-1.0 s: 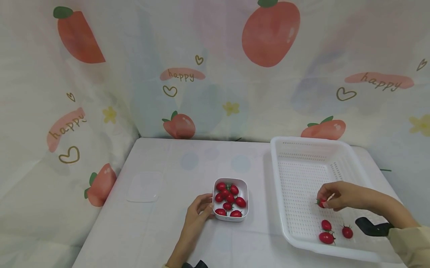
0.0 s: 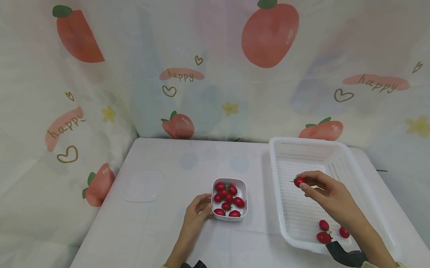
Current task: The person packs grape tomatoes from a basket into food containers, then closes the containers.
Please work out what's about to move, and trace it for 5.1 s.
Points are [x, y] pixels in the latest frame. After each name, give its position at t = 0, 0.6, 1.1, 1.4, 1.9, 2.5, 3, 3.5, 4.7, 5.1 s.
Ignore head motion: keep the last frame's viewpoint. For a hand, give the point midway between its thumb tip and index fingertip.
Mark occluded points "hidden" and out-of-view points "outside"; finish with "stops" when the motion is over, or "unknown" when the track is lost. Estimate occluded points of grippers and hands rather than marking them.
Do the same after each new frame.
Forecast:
small red grape tomato: [299, 182] [273, 182] [246, 188] [231, 194] [226, 201] [220, 204] stops
right hand: [305, 182] [279, 182] [251, 187] [238, 193] [231, 202] [227, 204] [228, 203] [233, 207] [307, 218] [326, 224]

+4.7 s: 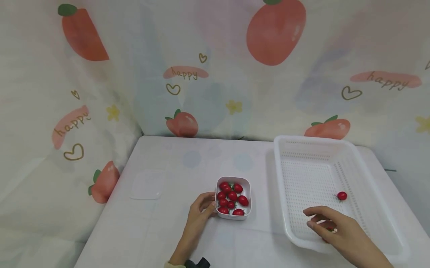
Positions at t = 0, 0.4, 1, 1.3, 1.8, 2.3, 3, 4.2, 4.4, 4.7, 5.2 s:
large oval red grape tomato: [329, 238] [329, 238] [329, 237] [326, 237] [322, 236] [319, 236] [322, 234] [309, 203] [304, 199] [291, 196] [264, 194]
right hand: [312, 218] [332, 224] [332, 227] [330, 230] [326, 232] [326, 231] [327, 230] [317, 201] [312, 197] [298, 194] [271, 194]

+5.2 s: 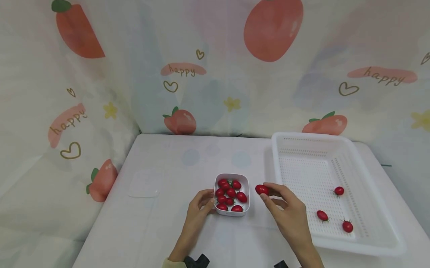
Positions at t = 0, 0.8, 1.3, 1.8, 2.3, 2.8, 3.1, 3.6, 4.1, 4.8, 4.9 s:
large oval red grape tomato: [262, 191] [230, 192] stops
right hand: [270, 190] [238, 194] [235, 196] [235, 196] [235, 195] [238, 195] [240, 196] [249, 197] [272, 196] [306, 198] [310, 198]

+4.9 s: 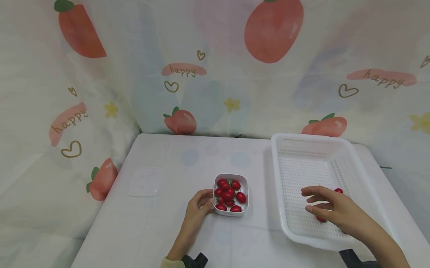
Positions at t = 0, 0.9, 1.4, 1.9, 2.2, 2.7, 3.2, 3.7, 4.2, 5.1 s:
oval red grape tomato: [321, 219] [321, 219] [320, 216] [320, 216] [319, 216] [319, 212] [317, 208] [307, 197] [294, 191] [256, 180]
right hand: [309, 199] [327, 214] [325, 219] [324, 219] [325, 219] [324, 215] [322, 210] [312, 200] [298, 195] [262, 182]

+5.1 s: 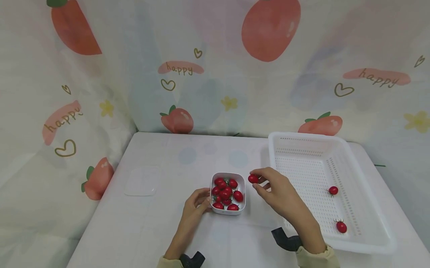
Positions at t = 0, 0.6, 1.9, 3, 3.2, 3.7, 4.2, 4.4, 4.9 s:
oval red grape tomato: [253, 179] [233, 184] [225, 188] [228, 190] stops
right hand: [260, 180] [239, 185] [233, 188] [243, 185] [253, 183] [283, 184] [307, 194] [315, 198] [333, 208]

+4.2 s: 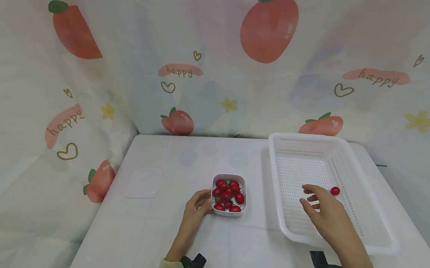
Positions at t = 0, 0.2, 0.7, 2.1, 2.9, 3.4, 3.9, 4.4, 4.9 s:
plump red grape tomato: hidden hidden hidden [335, 234] [323, 233] [314, 228] [295, 205] [267, 195] [244, 185]
right hand: [308, 195] [316, 199] [334, 208] [335, 231] [330, 229] [321, 226] [301, 205] [273, 195] [249, 184]

